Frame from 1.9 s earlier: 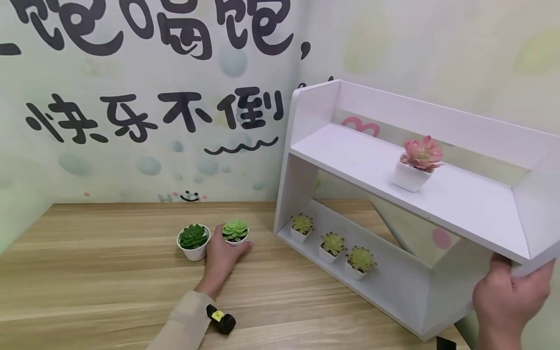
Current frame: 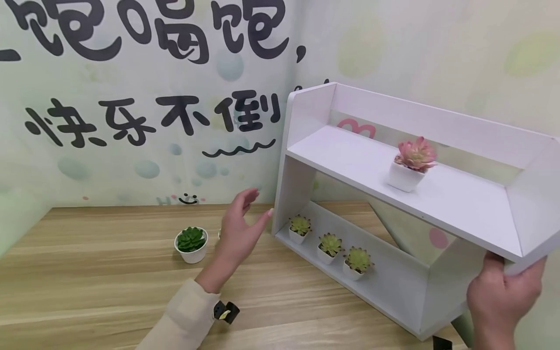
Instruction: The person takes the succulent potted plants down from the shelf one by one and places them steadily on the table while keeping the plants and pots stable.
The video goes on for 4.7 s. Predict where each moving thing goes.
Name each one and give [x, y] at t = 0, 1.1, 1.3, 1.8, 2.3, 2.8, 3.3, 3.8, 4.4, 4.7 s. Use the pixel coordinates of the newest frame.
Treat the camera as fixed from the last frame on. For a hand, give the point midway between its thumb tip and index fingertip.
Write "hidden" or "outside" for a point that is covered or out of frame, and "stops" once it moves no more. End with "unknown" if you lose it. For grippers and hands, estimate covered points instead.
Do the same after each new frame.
pink succulent in white square pot: [412, 164] [412, 164] [412, 164] [411, 163] [413, 162] [408, 164] [393, 168] [378, 179] [330, 214] [311, 218]
left hand: [265, 200] [356, 171] [374, 168] [404, 163] [416, 164] [407, 176] [397, 180] [379, 190] [337, 220] [318, 224]

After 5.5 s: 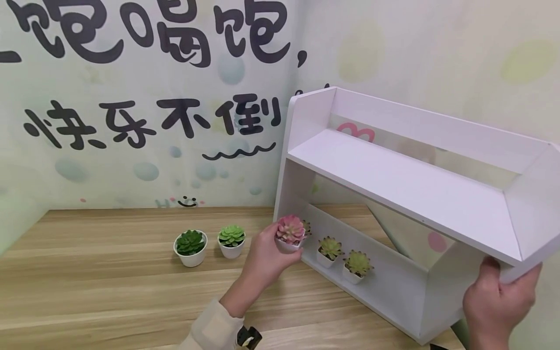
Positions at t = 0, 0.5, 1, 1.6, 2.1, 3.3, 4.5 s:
pink succulent in white square pot: [290, 234] [283, 235] [277, 235] [275, 234] [272, 234] [267, 237] [261, 238]
left hand: [294, 237] [288, 237] [283, 237] [279, 234] [277, 235] [270, 238] [264, 240]

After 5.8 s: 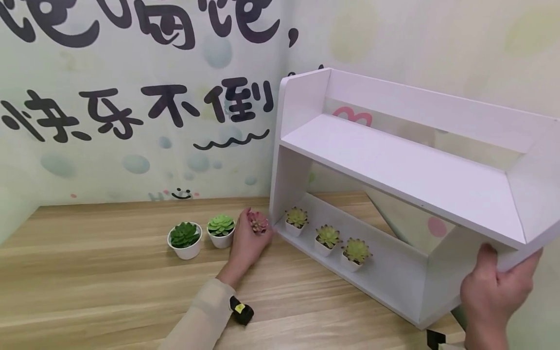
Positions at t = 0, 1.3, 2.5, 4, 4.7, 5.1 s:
left hand: [260, 218] [292, 212] [295, 216] [296, 220] stops

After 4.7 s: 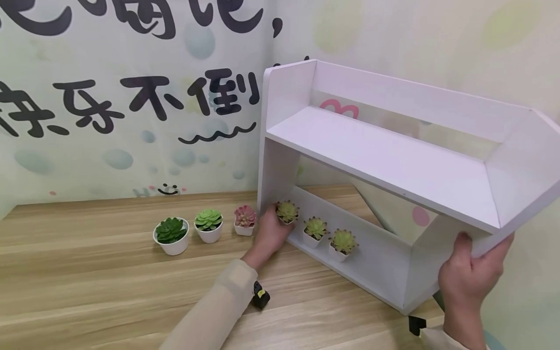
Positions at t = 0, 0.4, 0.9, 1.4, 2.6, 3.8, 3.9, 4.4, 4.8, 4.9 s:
yellow-green succulent in white square pot: [286, 214] [288, 215] [285, 221] [276, 226] [238, 240] [182, 255] [181, 255] [181, 263] [175, 264] [174, 264]
left hand: [287, 215] [287, 216] [286, 220] [279, 227] [241, 238] [188, 254] [187, 255] [185, 261] [179, 262] [179, 263]

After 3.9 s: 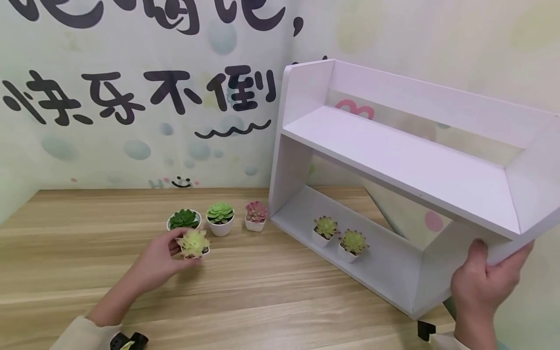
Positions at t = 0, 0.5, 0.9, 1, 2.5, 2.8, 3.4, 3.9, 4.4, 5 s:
yellow-green succulent in white square pot: [194, 246] [194, 254] [188, 254] [187, 254] stops
left hand: [200, 247] [197, 252] [191, 254] [191, 254] [172, 250] [168, 235] [204, 228] [246, 230] [275, 229] [299, 223]

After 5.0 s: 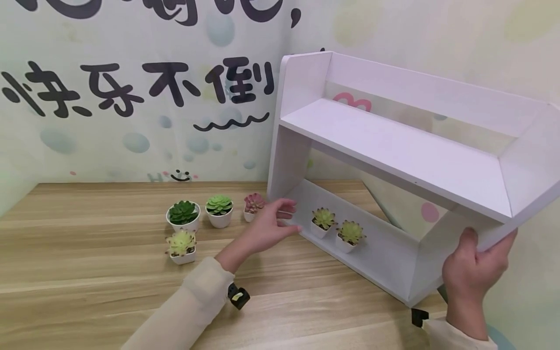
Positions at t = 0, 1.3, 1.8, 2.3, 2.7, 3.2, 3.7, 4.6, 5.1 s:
yellow-green succulent in white square pot: [322, 222] [322, 222] [322, 221] [323, 221] [320, 219] [312, 216] [290, 211] [267, 220] [255, 225]
left hand: [297, 214] [320, 218] [324, 219] [325, 220] [323, 218] [315, 215] [292, 211] [273, 219] [259, 226]

